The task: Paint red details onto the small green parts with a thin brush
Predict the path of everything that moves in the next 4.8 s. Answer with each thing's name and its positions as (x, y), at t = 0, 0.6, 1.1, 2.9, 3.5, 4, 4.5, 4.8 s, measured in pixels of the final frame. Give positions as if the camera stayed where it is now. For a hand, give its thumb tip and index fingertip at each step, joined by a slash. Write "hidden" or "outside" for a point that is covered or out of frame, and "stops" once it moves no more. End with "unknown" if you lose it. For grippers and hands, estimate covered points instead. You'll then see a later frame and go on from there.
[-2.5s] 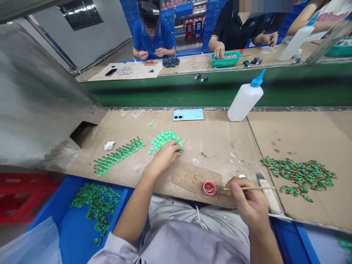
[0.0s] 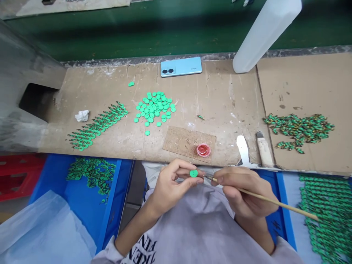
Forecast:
thin wooden brush: (261, 197) (252, 194) (233, 212) (238, 194) (266, 200) (259, 169) (239, 174) (229, 173)
green plastic disc base: (194, 173) (195, 176) (195, 179) (198, 181) (198, 177) (207, 183) (206, 180) (206, 177)
small green and brown figurine: hidden hidden hidden hidden hidden (233, 173) (215, 168) (212, 175)
left hand: (204, 180)/(195, 171) (205, 182)/(196, 173) (195, 179)/(199, 177) (195, 180)/(203, 179) (203, 182)/(201, 177) (220, 193)/(212, 181) (220, 190)/(210, 177) (218, 186)/(208, 176)
right hand: (220, 189)/(213, 187) (216, 185)/(211, 187) (199, 194)/(201, 195) (207, 188)/(205, 189) (225, 190)/(211, 189) (235, 177)/(252, 163) (220, 162)/(229, 168) (212, 168)/(216, 170)

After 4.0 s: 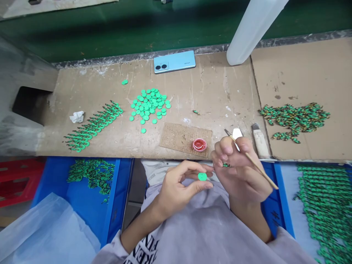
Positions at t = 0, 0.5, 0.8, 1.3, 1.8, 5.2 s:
thin wooden brush: (251, 159) (233, 165) (223, 166) (223, 173) (227, 182) (342, 242)
small green and brown figurine: (226, 165) (210, 161) (207, 168) (206, 166) (207, 174) hidden
left hand: (216, 186)/(207, 175) (215, 183)/(205, 171) (213, 179)/(204, 170) (212, 185)/(200, 171) (210, 180)/(206, 172) unknown
right hand: (229, 168)/(244, 154) (214, 156)/(223, 160) (207, 162)/(210, 163) (206, 168)/(205, 164) (206, 178)/(204, 178) outside/(300, 232)

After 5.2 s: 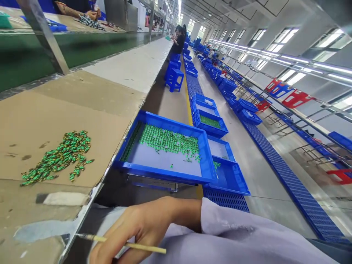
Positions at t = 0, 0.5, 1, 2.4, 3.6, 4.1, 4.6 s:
thin wooden brush: (121, 243) (129, 242) (202, 148) outside (189, 175) (147, 227) hidden
right hand: outside outside (181, 131)/(179, 130) outside (187, 158)/(170, 159) unknown

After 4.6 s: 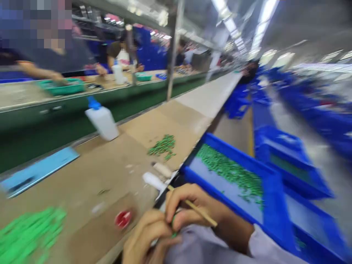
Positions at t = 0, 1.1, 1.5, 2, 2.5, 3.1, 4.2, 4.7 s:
thin wooden brush: (191, 205) (146, 235) (148, 223) (145, 223) (142, 226) (145, 223) (150, 224) (150, 224)
green plastic disc base: (174, 235) outside (139, 259) (139, 256) (137, 261) (138, 258) (141, 260) (142, 261)
small green and brown figurine: hidden (130, 259) (133, 249) (133, 246) (131, 250) (133, 247) (139, 247) (140, 247)
left hand: (178, 231)/(177, 234) outside (145, 254)/(143, 262) (141, 251)/outside (149, 247)/outside (151, 253)/outside (157, 256)/outside (149, 252)/outside
right hand: (172, 240)/(169, 230) (123, 258)/(119, 261) (128, 250)/(133, 239) (126, 250)/(132, 238) (127, 253)/(130, 242) (128, 251)/(134, 238) (137, 245)/(137, 241) (136, 247)/(138, 239)

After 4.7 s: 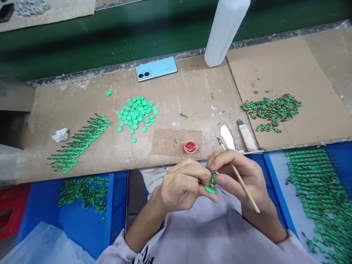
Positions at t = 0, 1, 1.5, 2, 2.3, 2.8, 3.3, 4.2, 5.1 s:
thin wooden brush: (238, 175) (234, 165) (272, 161) (314, 157) (341, 154) (275, 128) (245, 147) (223, 139) (206, 141)
green plastic disc base: (210, 189) (156, 160) hidden hidden hidden hidden hidden hidden hidden
small green and brown figurine: (213, 179) (156, 156) hidden hidden hidden hidden hidden hidden hidden
green plastic disc base: hidden hidden hidden hidden hidden (146, 143) (181, 158) (173, 154) (176, 157)
small green and brown figurine: hidden hidden hidden hidden hidden hidden (247, 154) hidden (208, 146)
left hand: (222, 192)/(204, 202) (157, 166)/(154, 168) (86, 166)/(93, 160) (99, 158)/(98, 151) (134, 138)/(137, 139) (147, 144)/(144, 141) (182, 155)/(184, 155) (176, 153)/(174, 152) (181, 159)/(178, 154)

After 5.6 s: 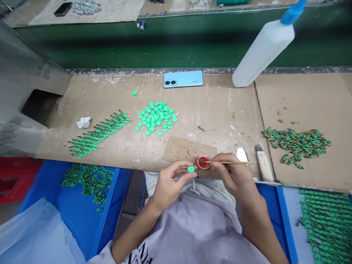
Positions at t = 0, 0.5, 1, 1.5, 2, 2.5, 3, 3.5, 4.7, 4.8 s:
thin wooden brush: (228, 163) (230, 163) (246, 181) (245, 189) (250, 198) (256, 198) (242, 205) (282, 187) (239, 176) (242, 173)
green plastic disc base: (191, 169) (192, 170) (196, 175) (198, 177) (202, 179) (201, 179) (204, 184) (200, 180) (220, 188) (219, 188)
small green and brown figurine: (228, 169) (231, 170) (244, 185) (239, 191) (244, 195) (248, 199) (251, 196) (254, 192) (227, 171) (225, 170)
left hand: (196, 174)/(193, 167) (197, 174)/(195, 168) (201, 180)/(199, 171) (201, 182)/(202, 173) (203, 183)/(208, 176) (204, 184)/(205, 176) (201, 185)/(212, 182) (205, 184)/(205, 178) (230, 199)/(223, 186) (230, 201)/(223, 186)
right hand: (215, 162)/(212, 164) (213, 163)/(210, 164) (220, 176)/(221, 175) (216, 183)/(214, 185) (215, 191)/(215, 190) (222, 191)/(220, 191) (211, 197)/(217, 204) (258, 179)/(249, 182) (224, 172)/(229, 161) (223, 171)/(231, 166)

